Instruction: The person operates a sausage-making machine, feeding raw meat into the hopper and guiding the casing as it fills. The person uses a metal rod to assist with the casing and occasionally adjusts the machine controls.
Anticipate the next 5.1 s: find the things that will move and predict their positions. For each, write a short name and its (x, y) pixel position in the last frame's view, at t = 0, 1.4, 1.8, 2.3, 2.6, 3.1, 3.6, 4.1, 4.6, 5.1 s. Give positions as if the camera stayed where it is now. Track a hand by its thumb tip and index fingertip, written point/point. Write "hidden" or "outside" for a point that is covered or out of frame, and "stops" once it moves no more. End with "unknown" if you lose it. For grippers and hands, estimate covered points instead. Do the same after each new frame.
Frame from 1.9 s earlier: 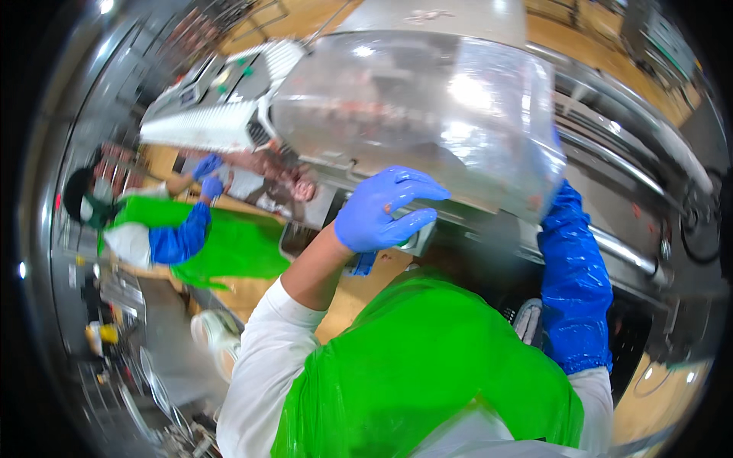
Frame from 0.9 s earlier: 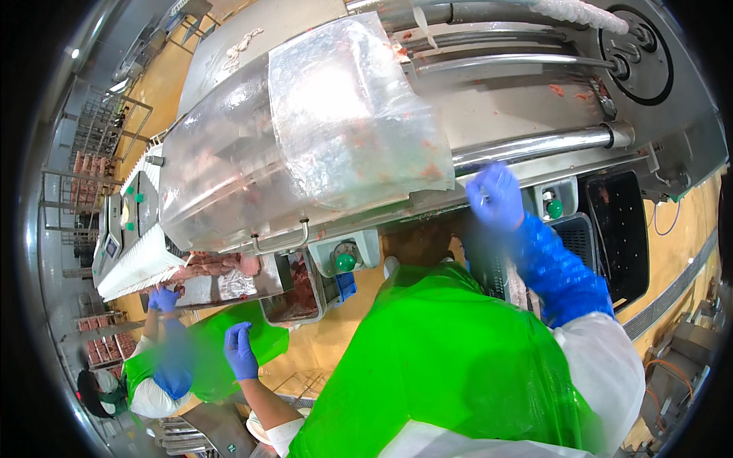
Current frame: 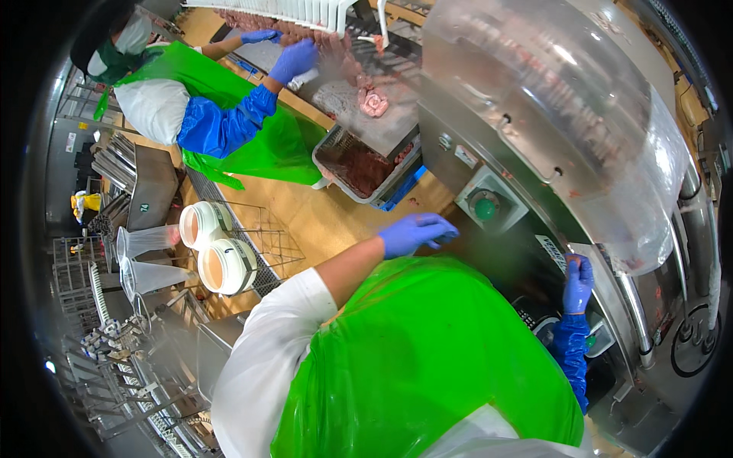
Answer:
pale shirred sausage casing: hidden (708, 291) (711, 271) (679, 253) stops
left hand: (447, 224)/(454, 231) (445, 194)/(442, 192) (503, 177)/(495, 179) (453, 184)/(452, 192) (447, 187)/(445, 189) (445, 190)/(445, 193) (416, 182)/(432, 192) (441, 187)/(448, 199) (452, 195)/(445, 193) (465, 197)/(459, 197)
right hand: (569, 260)/(568, 258) (704, 315)/(708, 314) (708, 289)/(711, 283) (577, 329)/(597, 347) (575, 335)/(592, 338) (574, 336)/(587, 337) (571, 337)/(585, 339) (573, 337)/(586, 339) (574, 335)/(591, 339) (575, 335)/(593, 337)

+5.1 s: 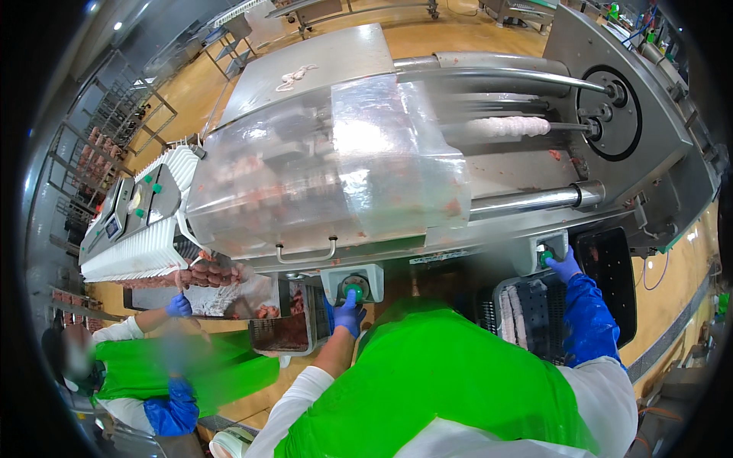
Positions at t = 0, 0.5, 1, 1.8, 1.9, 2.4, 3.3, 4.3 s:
string of linked raw sausages: hidden hidden hidden (210, 197) (210, 197) (239, 235) (200, 293) (171, 301)
left hand: (351, 290)/(352, 292) (340, 307)/(339, 299) (295, 291)/(299, 282) (236, 216)/(241, 207) (232, 214)/(244, 203) (275, 252)/(277, 249) (245, 310)/(231, 288) (205, 302)/(209, 314)
right hand: (546, 261)/(563, 241) (543, 275)/(563, 274) (408, 280)/(419, 264) (405, 282)/(421, 270) (405, 283)/(420, 270) (404, 291)/(422, 280) (247, 303)/(253, 309) (220, 287)/(217, 276)

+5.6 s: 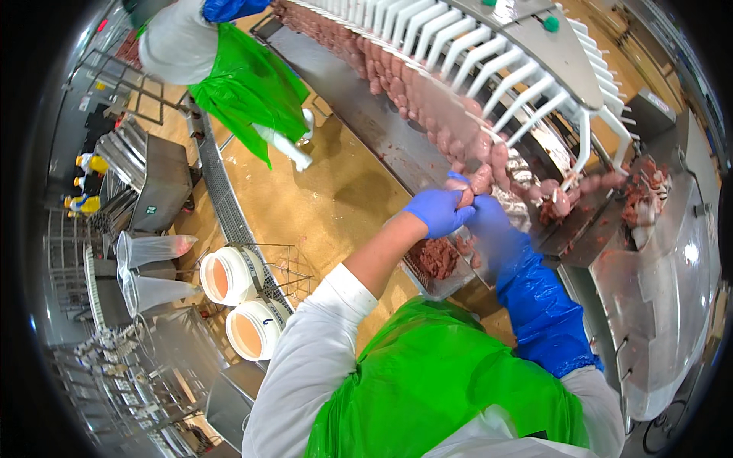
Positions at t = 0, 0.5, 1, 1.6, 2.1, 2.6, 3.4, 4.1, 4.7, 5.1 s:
pale shirred sausage casing: (670, 400) (670, 400) (670, 400) (670, 400) (670, 400) (670, 400) (670, 384) stops
string of linked raw sausages: (481, 177) (472, 179) (520, 205) stops
left hand: (473, 216)/(458, 207) (459, 203)/(448, 197) (410, 162)/(412, 150) (444, 187)/(446, 173) (415, 240)/(416, 233) (398, 245)/(398, 240) (395, 249)/(395, 243) (451, 266)/(445, 265) (488, 306)/(476, 297) (453, 297)/(437, 294)
right hand: (465, 197)/(451, 189) (474, 173)/(453, 171) (538, 323)/(533, 308) (658, 384)/(659, 382) (667, 372)/(663, 377) (663, 374)/(661, 379) (663, 383)/(662, 387) (624, 430)/(631, 424) outside outside/(503, 455)

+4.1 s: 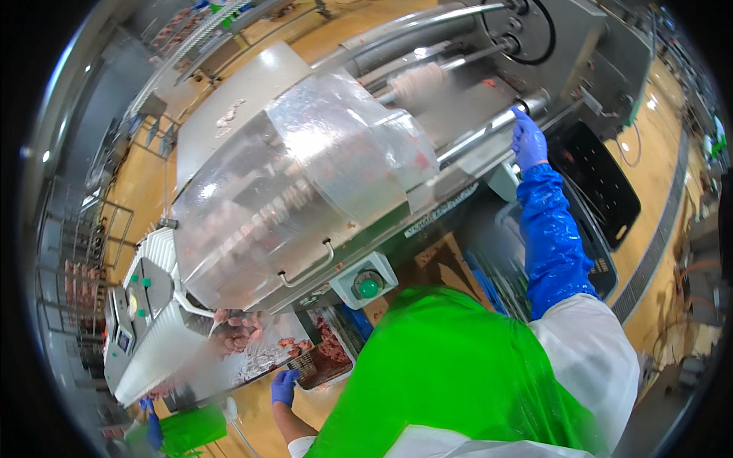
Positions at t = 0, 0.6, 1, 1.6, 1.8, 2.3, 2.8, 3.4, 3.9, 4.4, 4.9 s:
pale shirred sausage casing: (418, 82) (418, 82) (418, 82) (418, 82) (429, 80) (419, 83) (398, 91) (407, 88) stops
left hand: (291, 371)/(295, 372) (329, 346)/(328, 350) (330, 365)/(330, 374) (358, 386)/(367, 393) (365, 405)/(374, 410) (352, 417)/(362, 421) (335, 403)/(343, 408) (337, 386)/(347, 393) (277, 361)/(280, 358) (234, 324)/(234, 324) (236, 337)/(232, 335)
right hand: (519, 121)/(512, 109) (581, 261)/(578, 251) (576, 271)/(572, 267) (454, 139)/(444, 130) (418, 94)/(422, 100) (402, 100)/(401, 103) (426, 94)/(424, 94) (491, 123)/(487, 108) (496, 127)/(487, 115) (508, 149)/(502, 132) (474, 168)/(466, 153)

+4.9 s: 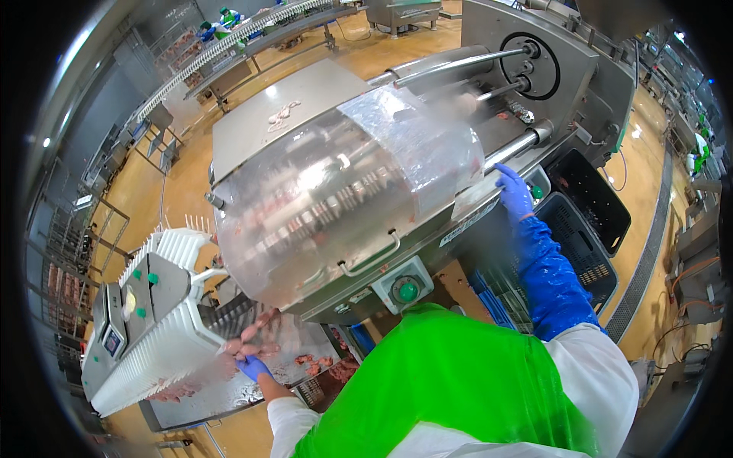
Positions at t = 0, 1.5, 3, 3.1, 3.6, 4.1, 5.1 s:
string of linked raw sausages: (243, 341) (232, 355) stops
left hand: (248, 349)/(243, 348) (321, 384)/(316, 385) (346, 407)/(343, 407) (346, 406)/(345, 408) (350, 395)/(352, 398) (355, 402)/(362, 404) (371, 419)/(376, 420)
right hand: (504, 185)/(498, 172) (491, 141)/(488, 132) (483, 137)/(479, 136) (482, 135)/(477, 134) (458, 122)/(457, 124) (464, 116)/(466, 120) (448, 125)/(444, 122)

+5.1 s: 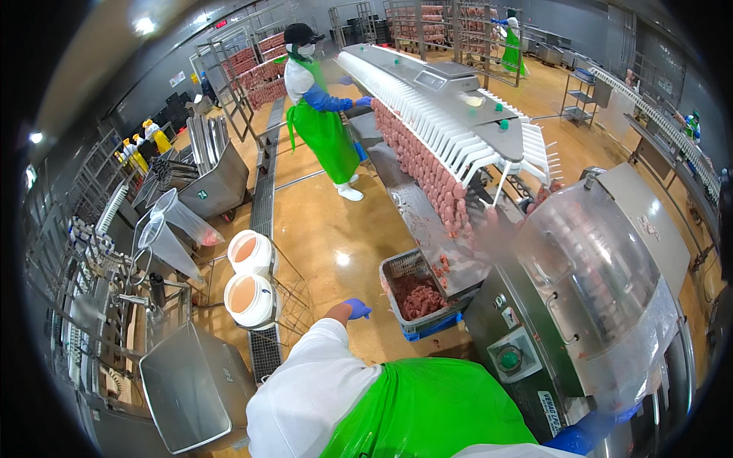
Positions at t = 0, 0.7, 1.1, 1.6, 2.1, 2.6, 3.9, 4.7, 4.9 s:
left hand: (372, 312)/(368, 316) (366, 293)/(362, 299) (373, 292)/(369, 297) (367, 299)/(364, 304) (391, 299)/(385, 304) (396, 289)/(396, 285) (382, 312)/(375, 320) (407, 326)/(398, 333) (401, 324)/(392, 330)
right hand: (637, 388)/(640, 385) (629, 389)/(635, 383) (639, 384)/(646, 379) (637, 381)/(641, 373) (606, 452)/(616, 447) outside/(583, 454) (626, 407)/(624, 407) (622, 405)/(619, 406) (621, 401)/(618, 402)

